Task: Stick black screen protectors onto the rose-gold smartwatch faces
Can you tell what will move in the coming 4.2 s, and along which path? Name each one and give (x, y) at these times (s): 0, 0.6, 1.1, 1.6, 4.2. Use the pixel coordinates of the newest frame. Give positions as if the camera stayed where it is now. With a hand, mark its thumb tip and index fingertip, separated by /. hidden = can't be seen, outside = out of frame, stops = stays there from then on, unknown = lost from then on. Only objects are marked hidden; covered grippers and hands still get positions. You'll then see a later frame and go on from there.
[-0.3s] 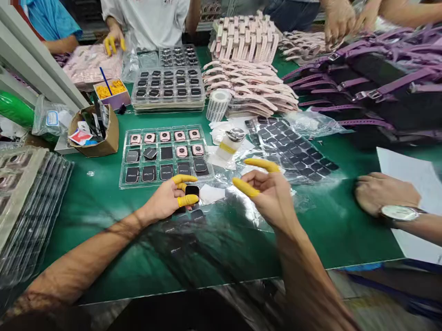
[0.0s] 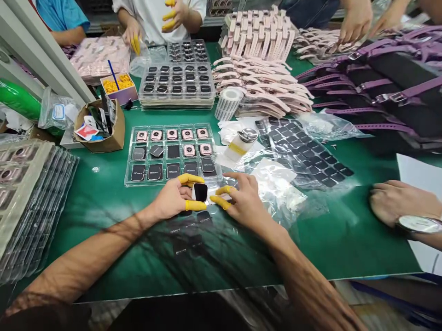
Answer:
rose-gold smartwatch body: (200, 192) (199, 190) (201, 195) (198, 193) (174, 150)
small clear sheet of black protectors: (190, 234) (190, 234) (189, 233) (187, 232) (180, 216)
small white wiping cloth: (214, 195) (220, 182) (237, 191) stops
right hand: (219, 196)/(221, 193) (208, 183)/(215, 187) (199, 241)/(194, 229) (219, 251)/(220, 265) (178, 210)/(177, 207)

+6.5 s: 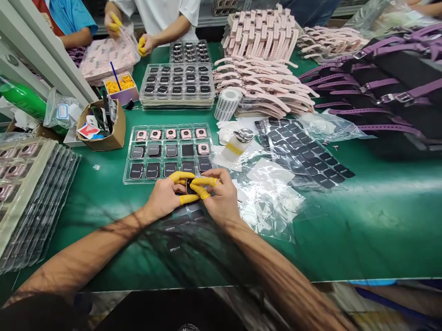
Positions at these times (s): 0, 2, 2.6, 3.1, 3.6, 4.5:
rose-gold smartwatch body: (191, 187) (195, 190) (196, 189) (196, 188) (197, 194) (191, 189)
black screen protector: hidden hidden (171, 235) (217, 221) (196, 192) (191, 187)
right hand: (201, 185)/(198, 185) (199, 251)/(183, 253) (182, 233)/(177, 233) (205, 226)/(204, 223) (192, 190)/(200, 187) (200, 182)/(201, 183)

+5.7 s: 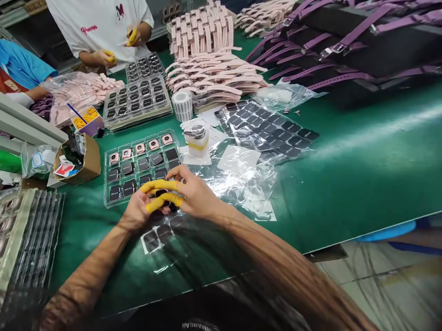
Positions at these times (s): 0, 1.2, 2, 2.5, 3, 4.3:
rose-gold smartwatch body: (162, 196) (168, 202) (169, 199) (168, 196) (169, 201) (170, 203)
small clear sheet of black protectors: (164, 237) (164, 237) (164, 237) (159, 232) (153, 236) (153, 236)
small white wiping cloth: hidden (173, 199) (195, 183) (201, 172) stops
black screen protector: hidden hidden (175, 229) (173, 223) hidden (159, 203)
left hand: (166, 196)/(163, 186) (168, 215)/(164, 196) (168, 213)/(164, 194) (169, 212)/(164, 193) (169, 212)/(165, 194) (172, 216)/(172, 193)
right hand: (170, 193)/(162, 191) (159, 198)/(163, 195) (178, 200)/(178, 193) (178, 218)/(178, 216) unknown

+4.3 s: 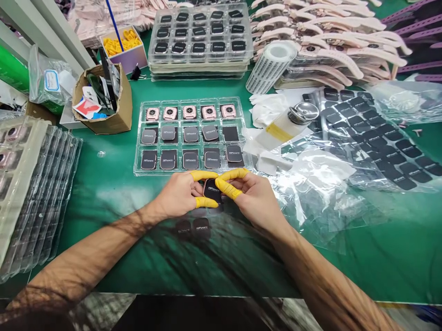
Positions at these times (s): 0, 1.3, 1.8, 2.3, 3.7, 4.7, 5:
rose-gold smartwatch body: (211, 189) (211, 185) (210, 131) (229, 133) stops
rose-gold smartwatch body: (228, 110) (228, 110) (228, 110) hidden (204, 184) (209, 188) (209, 190)
small clear sheet of black protectors: (193, 225) (193, 225) (186, 191) (196, 192) (204, 212) stops
small white wiping cloth: (271, 164) (271, 164) (271, 164) (271, 164) (271, 164) (229, 173) (236, 172)
black screen protector: (213, 189) (212, 185) (215, 131) hidden hidden hidden hidden
left hand: (219, 208)/(217, 179) (221, 206)/(216, 176) (221, 120)/(209, 124) unknown
right hand: (211, 187)/(218, 181) (215, 183)/(224, 169) (190, 203)/(191, 200) (195, 212)/(189, 209) (271, 166)/(277, 161) (221, 178)/(222, 180) (221, 180)/(224, 182)

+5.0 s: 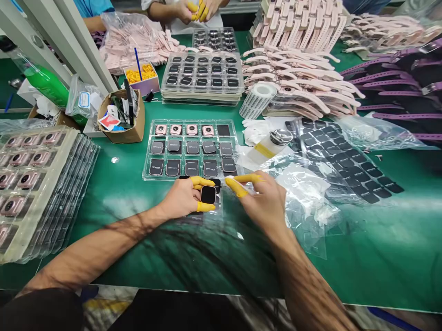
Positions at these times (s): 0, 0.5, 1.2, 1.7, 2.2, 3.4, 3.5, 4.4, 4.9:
rose-gold smartwatch body: (208, 195) (200, 181) (207, 186) (209, 189) (213, 196) (209, 192) (203, 185) (225, 130) (225, 130)
rose-gold smartwatch body: (208, 130) (208, 130) (208, 130) (208, 130) (208, 130) (208, 130) (208, 130) (212, 167) (216, 202)
small clear sheet of black protectors: (203, 211) (203, 211) (192, 218) (194, 219) (194, 219) (194, 219) (194, 219) (189, 207) (194, 223)
small white wiping cloth: (231, 180) (257, 179) stops
black screen protector: hidden hidden (198, 221) (205, 208) (213, 194) (211, 192) (207, 184) hidden hidden
left hand: (215, 211)/(213, 187) (215, 196)/(203, 175) (214, 201)/(212, 177) (216, 205)/(213, 179) (215, 210)/(216, 187) (221, 205)/(213, 187) (216, 189)/(202, 178) unknown
right hand: (218, 185)/(220, 188) (214, 212)/(213, 200) (209, 215)/(201, 216) unknown

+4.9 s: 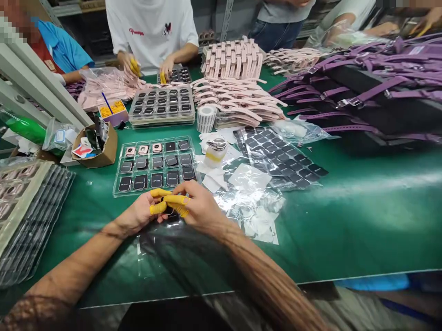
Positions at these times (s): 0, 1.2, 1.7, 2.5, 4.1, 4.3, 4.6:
rose-gold smartwatch body: (170, 208) (166, 203) (171, 201) (168, 203) (164, 203) (146, 190) (170, 146)
small clear sheet of black protectors: (157, 234) (157, 234) (157, 234) (157, 234) (157, 234) (157, 234) (155, 216)
small white wiping cloth: (214, 181) (170, 201) (186, 194) (194, 196) stops
black screen protector: hidden hidden hidden (149, 254) (162, 201) (146, 189) hidden
left hand: (170, 208)/(170, 200) (170, 215)/(169, 197) (175, 212)/(171, 196) (170, 215)/(168, 195) (168, 209)/(165, 197) (149, 181)/(149, 183) (173, 141)/(169, 142)
right hand: (177, 203)/(163, 202) (167, 198)/(163, 199) (178, 196)/(178, 197) (162, 240)/(149, 241) (175, 194)/(177, 193) (167, 203)/(167, 204) (164, 214)/(163, 215)

